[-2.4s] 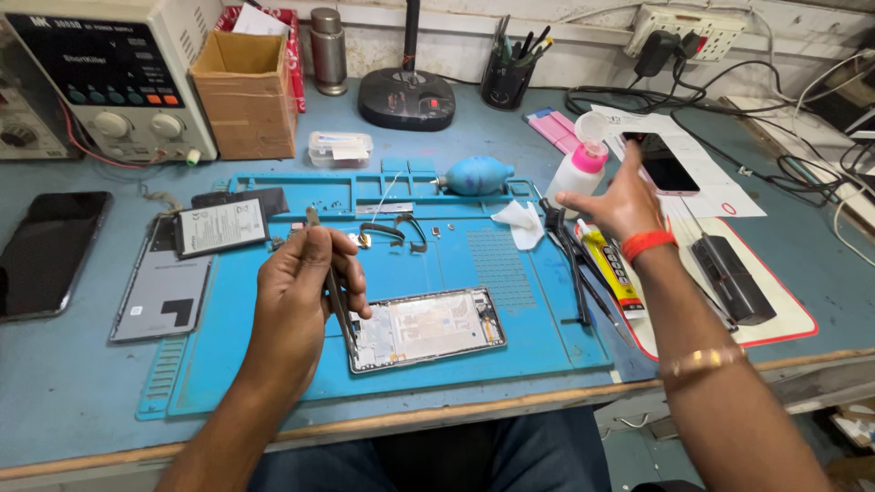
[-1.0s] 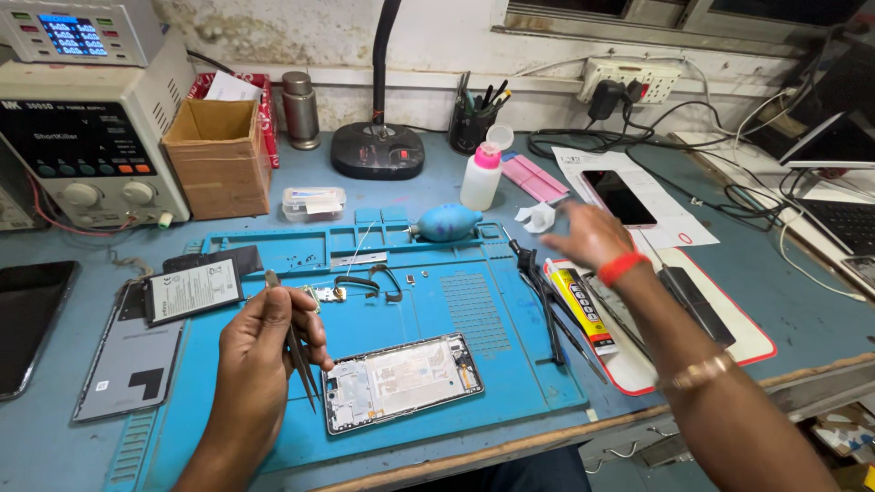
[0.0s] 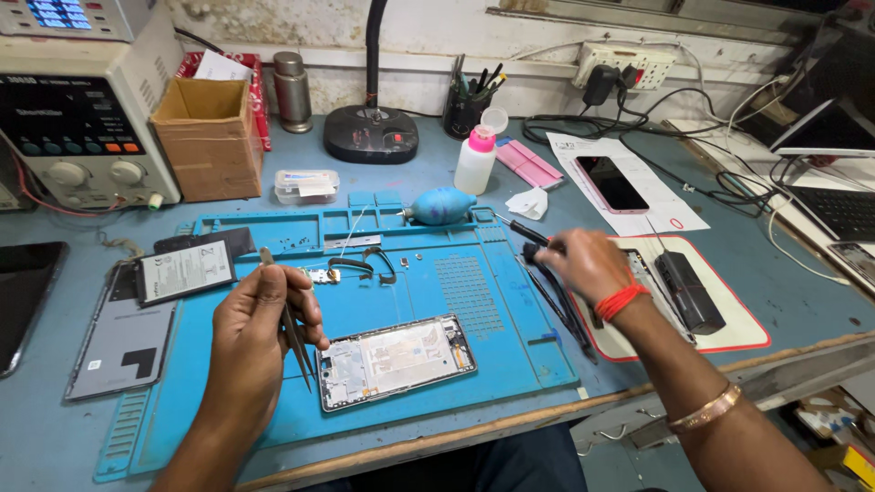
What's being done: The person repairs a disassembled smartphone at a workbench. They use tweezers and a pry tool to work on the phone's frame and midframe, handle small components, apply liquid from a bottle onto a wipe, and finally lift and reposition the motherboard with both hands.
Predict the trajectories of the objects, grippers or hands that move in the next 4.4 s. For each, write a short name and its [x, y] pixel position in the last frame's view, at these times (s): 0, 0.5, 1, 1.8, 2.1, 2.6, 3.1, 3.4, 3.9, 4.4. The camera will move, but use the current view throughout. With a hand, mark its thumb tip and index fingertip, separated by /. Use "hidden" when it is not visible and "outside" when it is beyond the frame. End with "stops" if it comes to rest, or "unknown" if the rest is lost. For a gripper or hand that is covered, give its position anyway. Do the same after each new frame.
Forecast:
metal tweezers: [288, 320] [285, 318] [285, 313] [270, 311] [278, 313] [275, 315] [279, 314] [295, 309] [389, 349] [474, 326]
yellow glue tube: [581, 291] [581, 291] [588, 282] [595, 274] [591, 268] [575, 258] [581, 268] [587, 268] stops
slim black screwdriver: [530, 234] [545, 247] [562, 274] stops
left hand: [273, 269]/[307, 291] [270, 268]/[305, 288] [268, 264]/[304, 285] [252, 258]/[287, 278] [260, 258]/[297, 280] [257, 262]/[294, 282] [261, 262]/[295, 282] [278, 263]/[315, 274] [386, 308]/[415, 315] [415, 338]/[414, 305]
right hand: [539, 259]/[553, 247] [553, 253]/[560, 247] [554, 287]/[567, 254] [586, 280]/[593, 254] [580, 283]/[579, 257] [571, 275]/[565, 254] [584, 280]/[575, 253] [575, 267]/[577, 241] [416, 380]/[407, 365] [443, 353]/[444, 341]

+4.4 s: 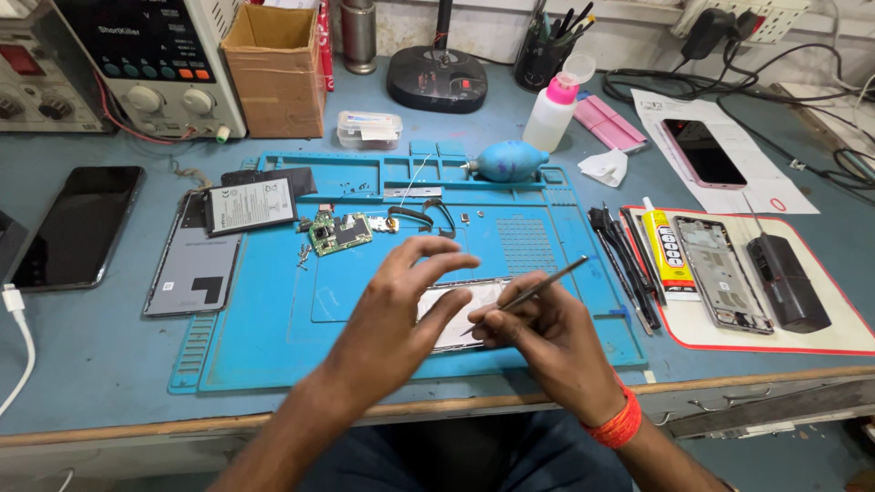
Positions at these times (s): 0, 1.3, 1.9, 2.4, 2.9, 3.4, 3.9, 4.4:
metal tweezers: [530, 292] [529, 311] [529, 314] [533, 312] [528, 315] stops
left hand: [470, 298]/[471, 264] [447, 352]/[454, 275] [452, 351]/[461, 282] [438, 343]/[449, 273] [445, 345]/[452, 275] stops
right hand: [494, 316]/[496, 304] [495, 330]/[501, 317] [489, 332]/[493, 325] [494, 330]/[497, 321] [489, 332]/[493, 322] [483, 334]/[487, 328] [491, 330]/[493, 320] [489, 332]/[492, 322]

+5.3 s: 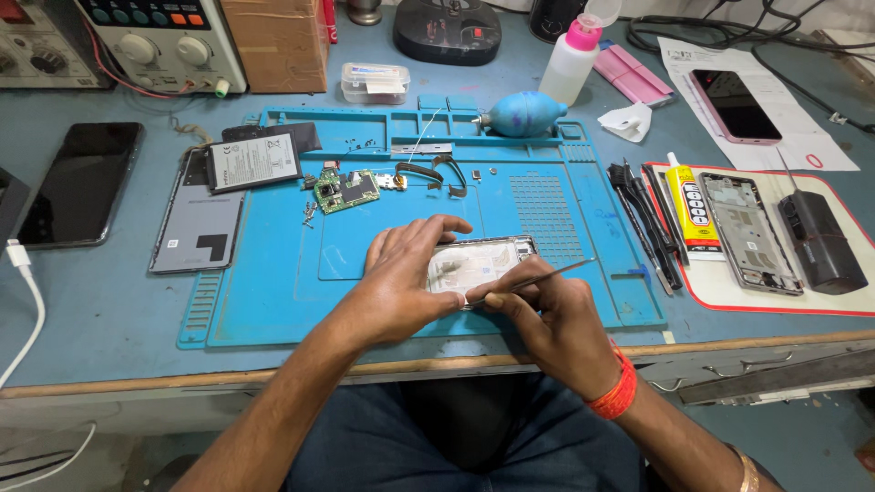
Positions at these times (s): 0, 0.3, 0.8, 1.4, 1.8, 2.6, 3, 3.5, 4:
metal tweezers: [536, 279] [537, 269] [540, 270] [538, 267] [538, 269] [538, 271] [536, 273] [534, 277] [556, 249]
right hand: [493, 293]/[496, 291] [497, 291]/[499, 286] [499, 290]/[501, 284] [497, 290]/[499, 284] [496, 292]/[498, 283] [498, 291]/[499, 283] [495, 294]/[494, 289] [493, 295]/[490, 296] [514, 269]/[517, 266]

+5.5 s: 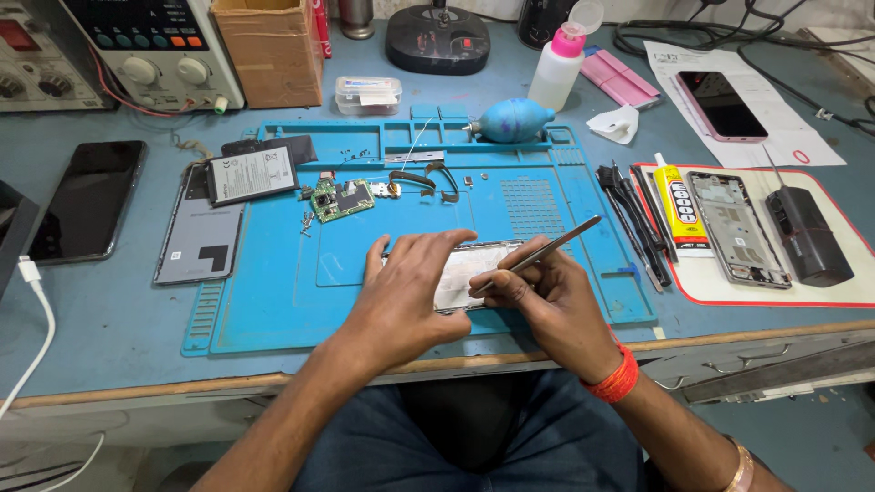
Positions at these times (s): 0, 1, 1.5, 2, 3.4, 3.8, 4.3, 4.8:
metal tweezers: [543, 251] [547, 255] [542, 252] [531, 239] [531, 269] [533, 266] [499, 216] [500, 219]
phone frame with white inner panel: [457, 277] [453, 279] [457, 279] [461, 280] [455, 278] [458, 279] [471, 277] [475, 277]
left hand: [459, 321]/[468, 238] [449, 324]/[460, 232] [461, 309]/[461, 236] [458, 310]/[466, 234] [458, 317]/[466, 238] [462, 316]/[470, 242] [474, 313]/[475, 245] [481, 315]/[480, 248]
right hand: [502, 275]/[502, 268] [508, 280]/[502, 271] [504, 281]/[496, 264] [502, 279]/[495, 256] [496, 289]/[498, 283] [496, 289]/[496, 281] [524, 224]/[529, 218] [448, 164]/[443, 155]

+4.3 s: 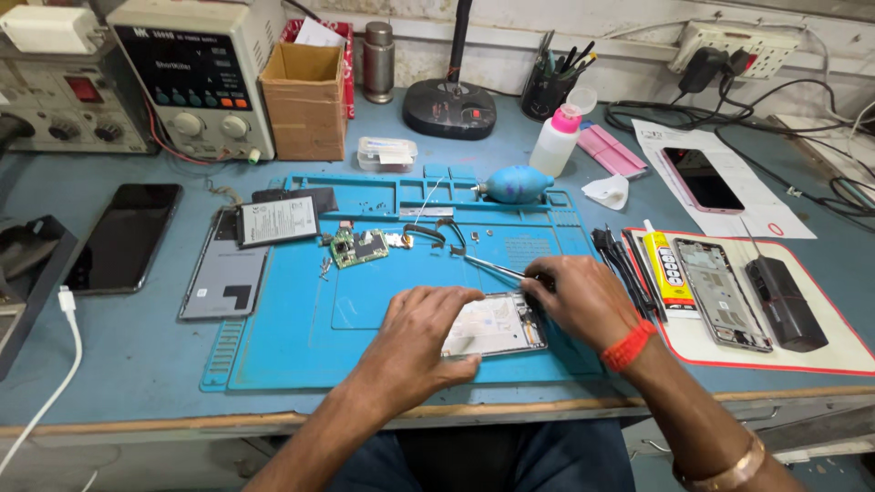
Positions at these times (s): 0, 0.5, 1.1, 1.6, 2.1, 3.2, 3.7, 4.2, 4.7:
flat metal pry blade: [427, 210] [427, 210] [425, 208] [505, 243] [531, 341] [498, 347] [493, 346] [486, 340] [488, 341]
left hand: [475, 362]/[478, 296] [481, 365]/[482, 299] [478, 366]/[482, 301] [478, 371]/[479, 293] [460, 377]/[467, 283] [474, 363]/[466, 279] stops
right hand: [524, 278]/[528, 273] [453, 218]/[449, 209] [456, 208]/[458, 202] [522, 265]/[537, 256] [555, 363]/[563, 361] [519, 366]/[505, 348] [509, 365]/[499, 349] [502, 358]/[490, 343] [502, 362]/[491, 345]

